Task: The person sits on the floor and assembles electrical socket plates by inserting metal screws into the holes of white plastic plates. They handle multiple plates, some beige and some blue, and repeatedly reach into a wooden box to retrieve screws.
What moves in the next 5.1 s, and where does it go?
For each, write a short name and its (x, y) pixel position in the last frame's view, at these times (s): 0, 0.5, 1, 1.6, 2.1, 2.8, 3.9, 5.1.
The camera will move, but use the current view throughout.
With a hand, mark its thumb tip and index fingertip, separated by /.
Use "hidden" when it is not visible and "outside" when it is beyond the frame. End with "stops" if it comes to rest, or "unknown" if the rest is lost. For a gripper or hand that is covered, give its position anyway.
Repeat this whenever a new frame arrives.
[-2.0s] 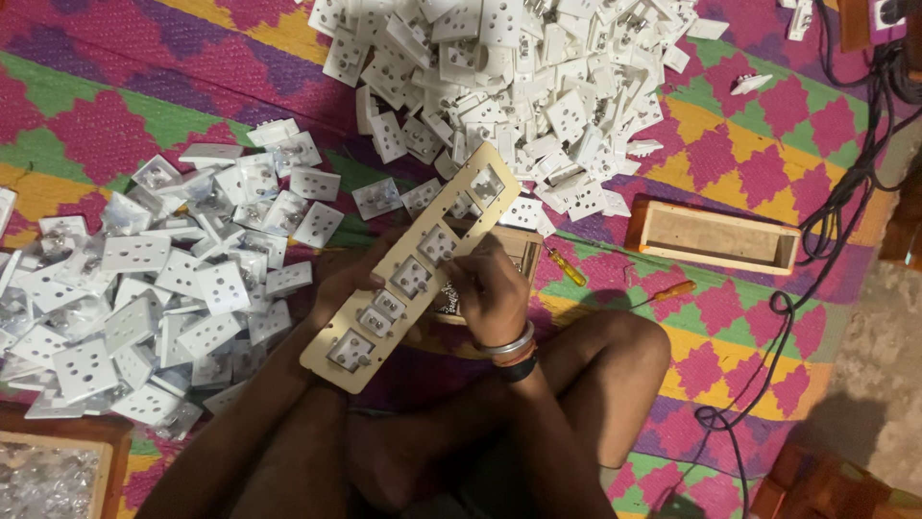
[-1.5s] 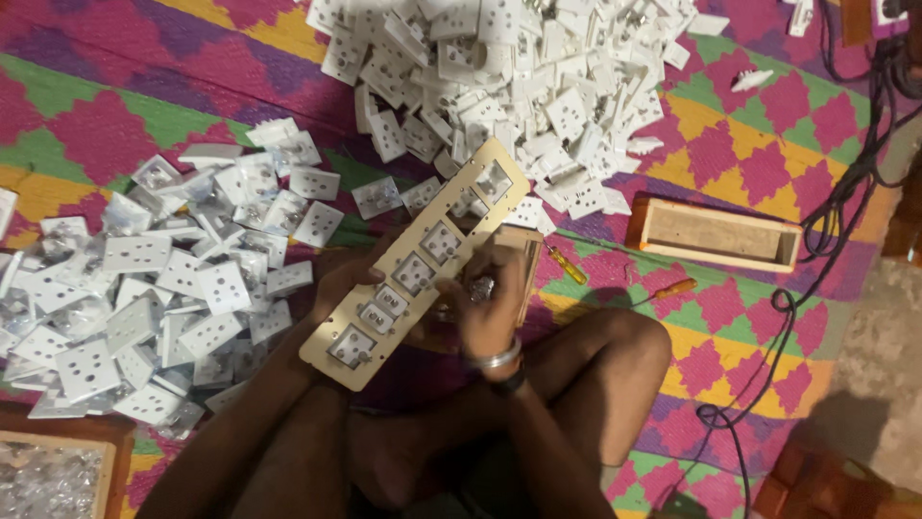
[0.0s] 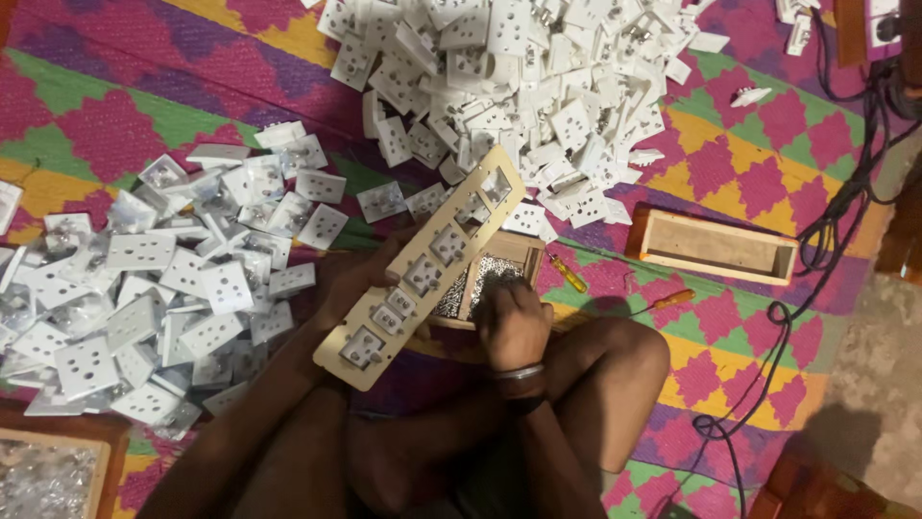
long switchboard plate, blue front and beige back: (419, 268) (420, 275) (435, 291) (436, 291) (440, 294) (440, 296) (394, 228) (366, 250)
left hand: (396, 279)/(429, 232) (409, 282)/(426, 234) (425, 309)/(451, 255) (422, 314)/(452, 251) (425, 318)/(451, 260) (430, 322)/(459, 266) (390, 277)/(377, 202) (376, 287)/(365, 220)
right hand: (483, 302)/(487, 287) (480, 301)/(485, 298) (481, 268)/(478, 261) (472, 265)/(476, 257) (475, 257)/(478, 255) (479, 260)/(491, 267) (508, 190)/(533, 144) (520, 170)/(533, 163)

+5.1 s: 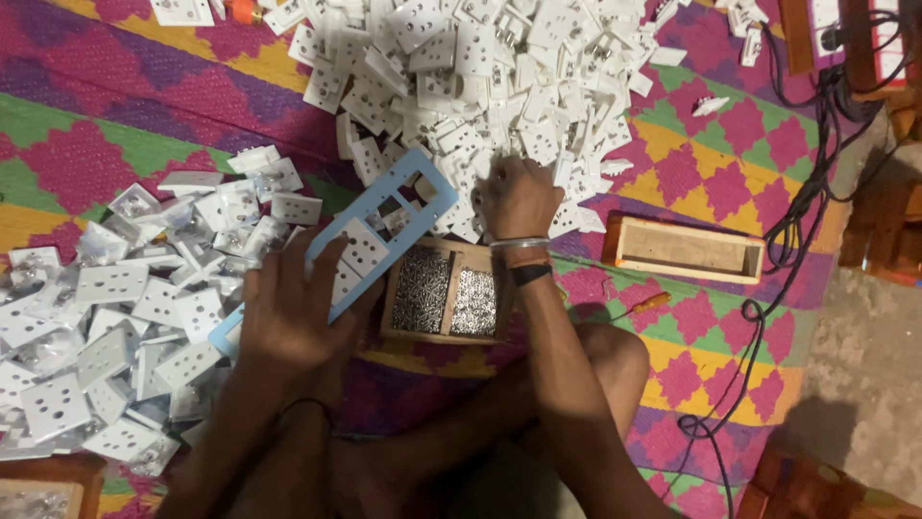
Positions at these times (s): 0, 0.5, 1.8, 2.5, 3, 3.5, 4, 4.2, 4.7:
long switchboard plate, blue front and beige back: (336, 264) (347, 257) (365, 272) stops
small white switch: hidden (459, 234) (423, 250) (423, 251) (418, 252) (430, 262) stops
small white switch: hidden hidden (520, 236) (527, 235) (541, 228) (451, 268) (444, 258) (439, 249) (442, 249)
left hand: (348, 300)/(333, 233) (350, 307)/(356, 236) (364, 323)/(376, 252) (367, 321)/(376, 253) (370, 316)/(374, 253) (363, 325)/(389, 262) (365, 326)/(380, 259) stops
right hand: (487, 178)/(498, 170) (454, 256)/(468, 235) (439, 262)/(445, 243) (526, 248)/(541, 246) (557, 238)/(559, 233) (460, 247)/(448, 235) (440, 268)/(450, 247) (452, 259)/(461, 258) (459, 257)/(460, 249)

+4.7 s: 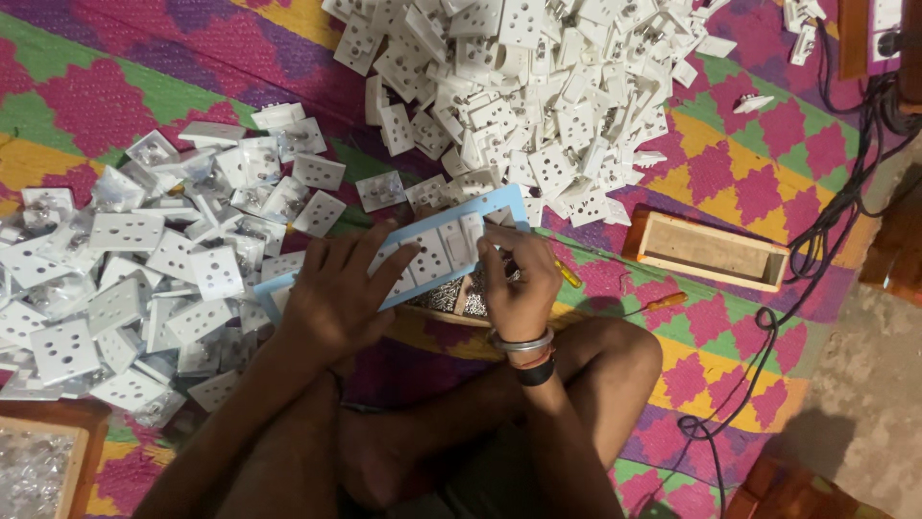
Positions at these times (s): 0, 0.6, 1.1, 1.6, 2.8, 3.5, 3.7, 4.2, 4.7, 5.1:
long switchboard plate, blue front and beige back: (392, 258) (385, 258) (388, 241) (386, 247) (389, 256) (393, 261) (393, 269) (369, 275) (360, 278) (359, 275)
small white switch: (455, 244) (452, 243) (448, 218) (443, 224) (450, 236) (459, 242) (446, 254) (424, 254) stops
small white switch: (474, 234) (471, 234) (466, 209) (460, 217) (468, 227) (477, 236) (462, 247) (442, 246) stops
left hand: (386, 309)/(412, 242) (383, 305)/(410, 245) (392, 288)/(401, 224) (387, 294)/(400, 230) (389, 307)/(407, 241) (446, 288)/(428, 208) (446, 298)/(440, 209) (415, 295)/(419, 208) stops
right hand: (489, 244)/(491, 235) (477, 255)/(474, 227) (448, 295)/(452, 263) (439, 284)/(442, 274) (477, 254)/(476, 248) (489, 259)/(501, 233) (474, 273)/(489, 241) (448, 283)/(449, 279) (449, 287)/(455, 280) (455, 291)/(462, 293)

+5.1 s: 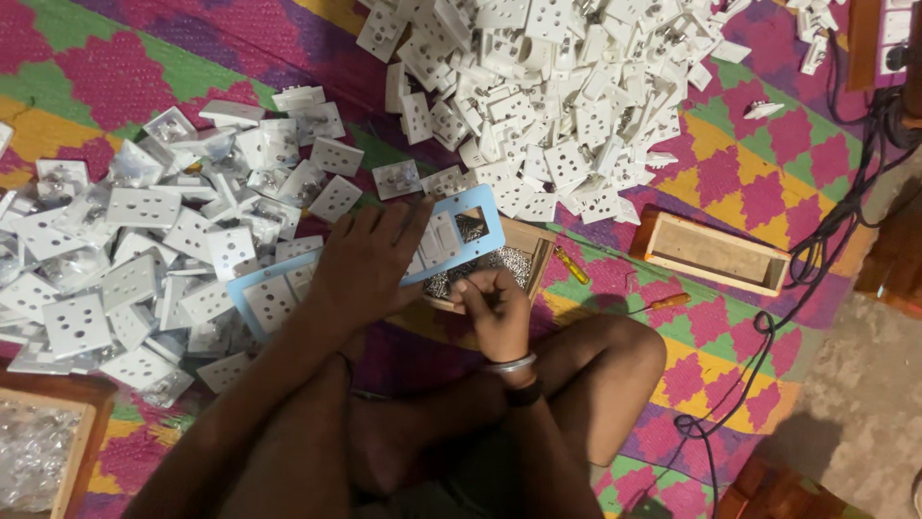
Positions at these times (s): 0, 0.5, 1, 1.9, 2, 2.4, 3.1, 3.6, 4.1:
small white switch: (448, 235) (447, 238) (450, 238) (447, 233) (445, 245) (449, 253) (446, 253) (450, 254) (445, 227)
left hand: (416, 288)/(426, 198) (417, 286)/(427, 202) (418, 287)/(430, 203) (418, 278)/(427, 197) (411, 278)/(429, 200) (417, 268)/(439, 207) (413, 271)/(432, 213) (418, 269)/(438, 205) (418, 280)/(419, 196)
right hand: (461, 284)/(468, 286) (444, 276)/(438, 270) (440, 268)/(451, 280) (472, 276)/(485, 280) (466, 259)/(472, 257) (461, 243)/(458, 235) (460, 236)/(464, 233) (461, 228)/(487, 190) (512, 237)/(521, 235)

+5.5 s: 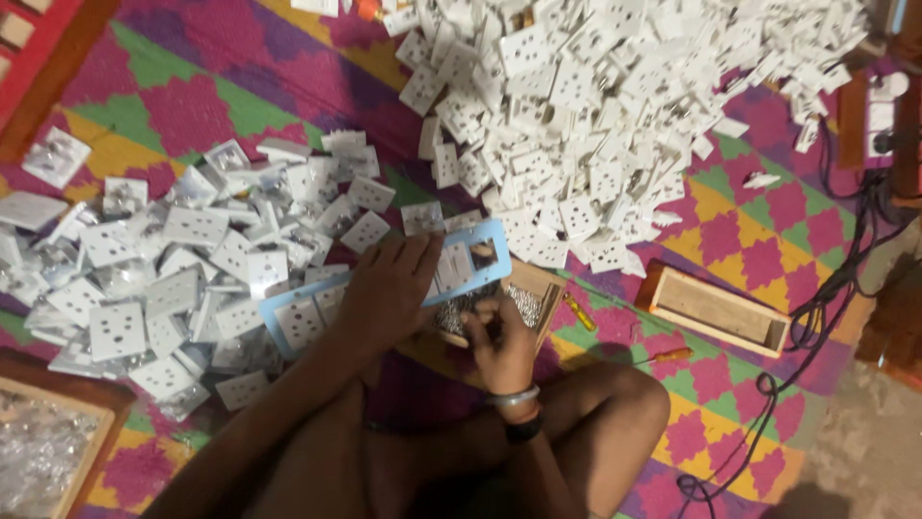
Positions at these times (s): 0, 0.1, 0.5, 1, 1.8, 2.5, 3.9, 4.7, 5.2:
long switchboard plate, blue front and beige back: (386, 290) (389, 291) (393, 291) (392, 286) (393, 297) (429, 305) (429, 295) stops
small white switch: (447, 268) (451, 271) hidden hidden hidden hidden (481, 254) (471, 255) (472, 259)
small white switch: (461, 261) (466, 266) hidden hidden hidden (498, 274) (494, 241) (484, 243) (485, 247)
left hand: (429, 302)/(437, 231) (434, 307)/(441, 234) (431, 311)/(446, 239) (431, 297)/(445, 239) (428, 315)/(456, 260) (460, 332)/(515, 295) (433, 273)/(446, 255) (431, 272)/(457, 252) (439, 276)/(471, 260)
right hand: (468, 316)/(481, 311) (465, 312)/(472, 315) (465, 280)/(458, 271) (460, 264)/(460, 264) (461, 274)/(467, 246) (547, 259)/(530, 242) (488, 330)/(490, 322) (484, 334)/(490, 314) (481, 324)/(486, 320)

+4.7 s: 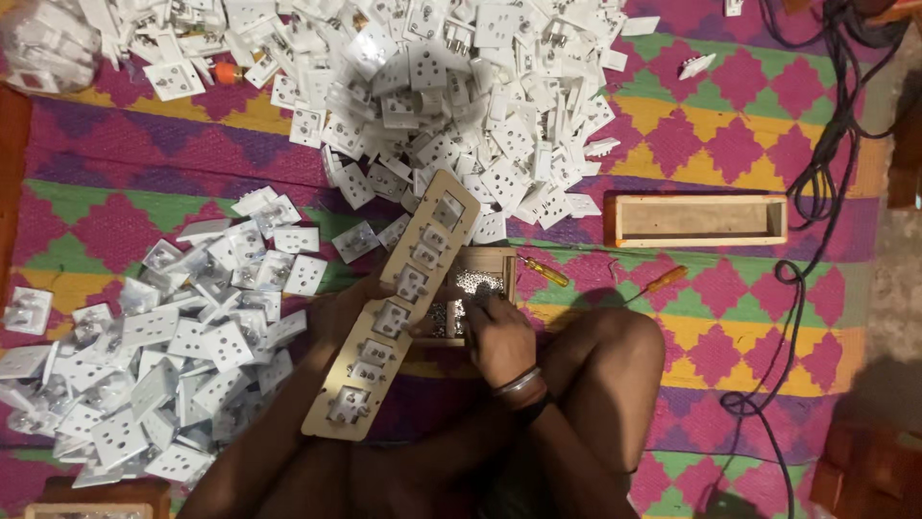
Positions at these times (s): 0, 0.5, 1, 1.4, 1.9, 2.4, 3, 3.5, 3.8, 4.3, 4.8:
left hand: (386, 288)/(415, 256) (387, 291)/(424, 261) (390, 295)/(401, 273) (389, 296)/(401, 260) (394, 296)/(413, 255) (386, 291)/(426, 290) (383, 290)/(410, 271) (387, 283)/(417, 252) (393, 286)/(417, 256) (395, 289)/(412, 239) (397, 295)/(422, 241)
right hand: (472, 324)/(469, 303) (469, 315)/(471, 309) (461, 254)/(454, 250) (456, 254)/(452, 250) (464, 249)/(459, 265) (460, 285)/(468, 241) (478, 306)/(483, 290) (474, 311)/(477, 308) (464, 245)/(464, 236) (437, 230)/(435, 224) (425, 237)/(426, 229)

